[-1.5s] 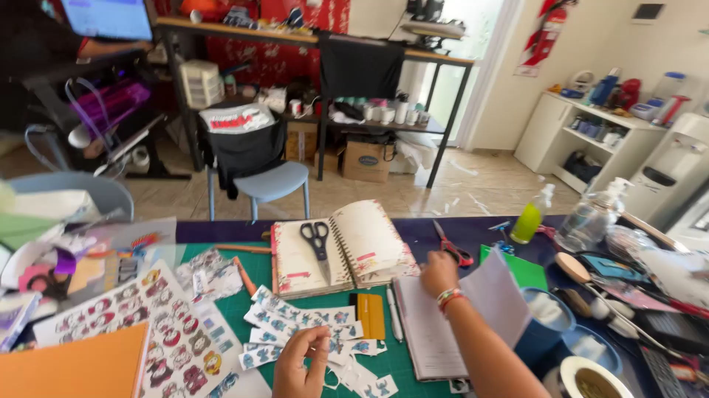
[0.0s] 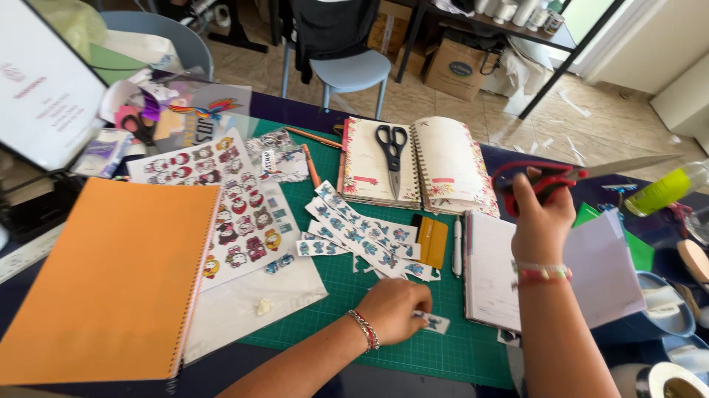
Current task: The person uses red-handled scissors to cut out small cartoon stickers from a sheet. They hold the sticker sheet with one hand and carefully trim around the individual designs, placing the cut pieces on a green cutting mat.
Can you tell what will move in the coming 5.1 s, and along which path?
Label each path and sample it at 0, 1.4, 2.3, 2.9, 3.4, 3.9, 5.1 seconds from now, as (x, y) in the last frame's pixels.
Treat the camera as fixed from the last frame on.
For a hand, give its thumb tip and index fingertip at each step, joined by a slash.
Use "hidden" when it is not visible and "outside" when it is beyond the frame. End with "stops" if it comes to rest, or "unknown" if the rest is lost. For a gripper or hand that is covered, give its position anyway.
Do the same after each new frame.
red-handled scissors: (571, 177) (465, 260) (432, 311) (427, 310) (428, 315) (428, 316) (434, 296)
small blue cartoon sticker piece: (432, 322) (373, 232) (383, 263) (386, 273) (386, 279) (386, 279) (359, 286)
left hand: (428, 323)/(426, 314) (373, 249)/(378, 224) (382, 282)/(395, 253) (387, 293)/(401, 266) (387, 302)/(403, 275) (385, 302)/(401, 273) (355, 297)/(373, 273)
right hand: (520, 176)/(529, 177) (482, 292)/(449, 260) (463, 347)/(427, 312) (451, 336)/(421, 314) (454, 345)/(421, 318) (451, 346)/(421, 318) (452, 329)/(426, 297)

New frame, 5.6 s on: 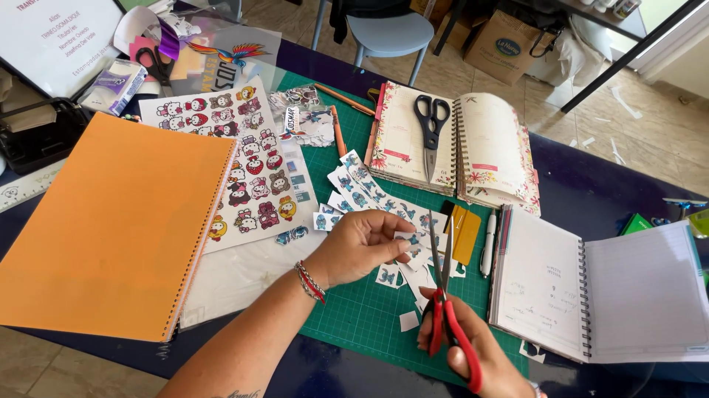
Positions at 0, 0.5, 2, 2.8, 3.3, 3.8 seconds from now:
small blue cartoon sticker piece: (411, 243) (421, 257) (430, 264) (428, 259) stops
left hand: (407, 248)/(415, 233) (421, 264)/(425, 251) (430, 273)/(431, 260) (425, 263)/(425, 245) stops
right hand: (453, 350)/(420, 291) (440, 344)/(416, 287) stops

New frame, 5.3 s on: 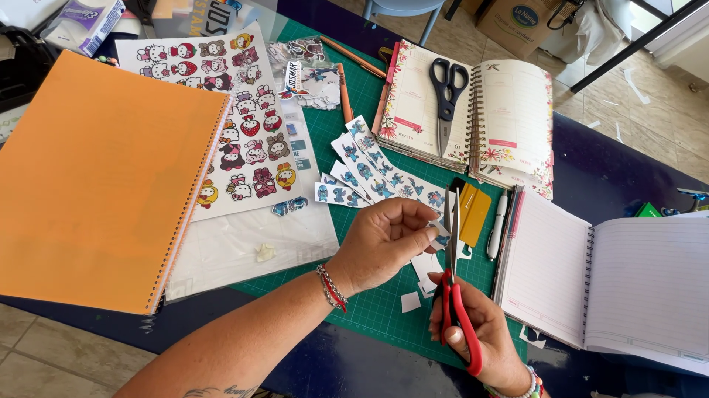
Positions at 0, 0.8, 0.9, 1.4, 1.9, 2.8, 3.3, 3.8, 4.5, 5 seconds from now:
left hand: (434, 234)/(437, 221) (435, 238)/(429, 219) (434, 237)/(429, 218) (431, 229)/(426, 213) (434, 234)/(431, 229) (439, 244)/(435, 240) (440, 244)/(437, 240) (441, 245)/(437, 240) (442, 246)/(448, 226) (442, 240)/(438, 236)

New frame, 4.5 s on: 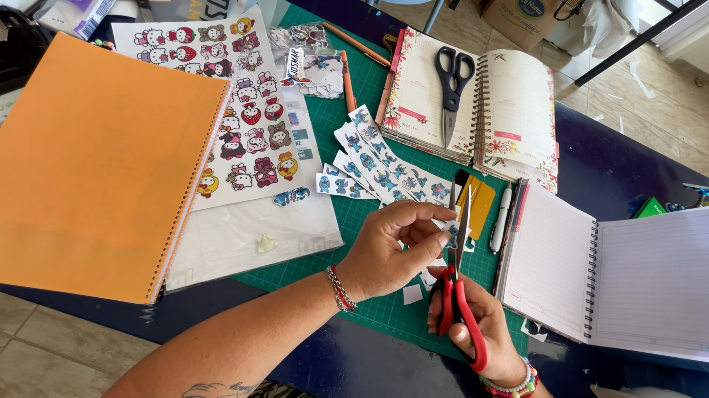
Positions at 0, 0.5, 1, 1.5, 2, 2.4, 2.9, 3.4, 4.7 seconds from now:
left hand: (446, 239)/(454, 218) (447, 233)/(443, 228) (447, 238)/(442, 234) (448, 239)/(441, 235) (447, 237)/(438, 232) (443, 230)/(439, 225) (448, 239)/(444, 225) (452, 248)/(443, 238) (447, 241)/(449, 228)

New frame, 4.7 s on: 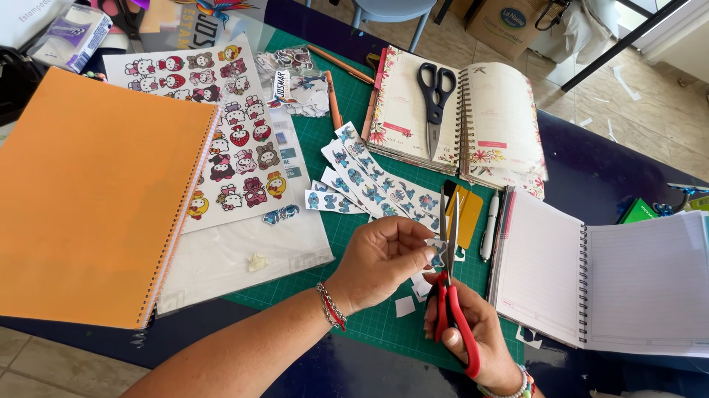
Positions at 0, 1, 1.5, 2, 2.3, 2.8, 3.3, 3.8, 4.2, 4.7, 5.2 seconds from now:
red-handled scissors: (448, 281) (447, 282) (447, 282) (446, 283) (444, 284) (444, 284) (440, 285) stops
small blue cartoon sticker piece: (436, 253) (436, 243) (433, 241) (432, 237) (430, 236) (431, 235) (433, 244) (430, 243) (428, 242) (428, 242) (432, 247)
left hand: (433, 254)/(434, 240) (433, 254)/(428, 232) (429, 249)/(428, 237) (424, 242)/(429, 232) (421, 236)/(421, 227) (422, 237)/(421, 227) (427, 243)/(429, 237) (426, 244)/(430, 234) (426, 244)/(432, 232) (425, 245)/(429, 235) (428, 244)/(426, 239)
right hand: (447, 329)/(427, 273) (446, 331)/(429, 273) (446, 332)/(428, 276) (448, 334)/(426, 278) (446, 334)/(424, 280) stops

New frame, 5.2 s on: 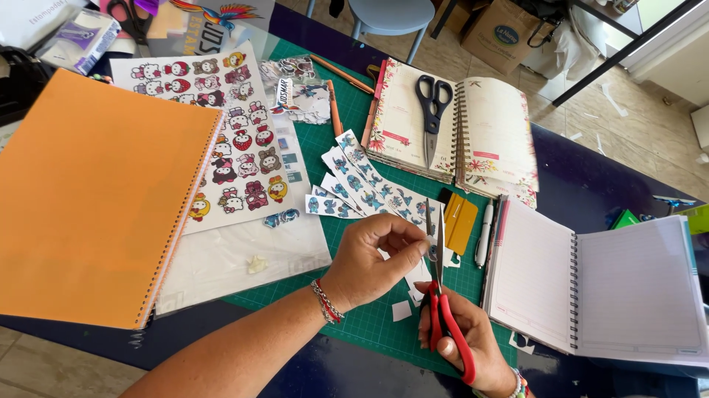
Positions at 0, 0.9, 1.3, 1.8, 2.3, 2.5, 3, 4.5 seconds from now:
left hand: (427, 247)/(425, 242) (431, 256)/(428, 249) (434, 261)/(429, 252) (435, 261)/(429, 251) (422, 239)/(428, 231) (431, 250)/(427, 227) (431, 255)/(428, 240) (429, 248)/(428, 237)

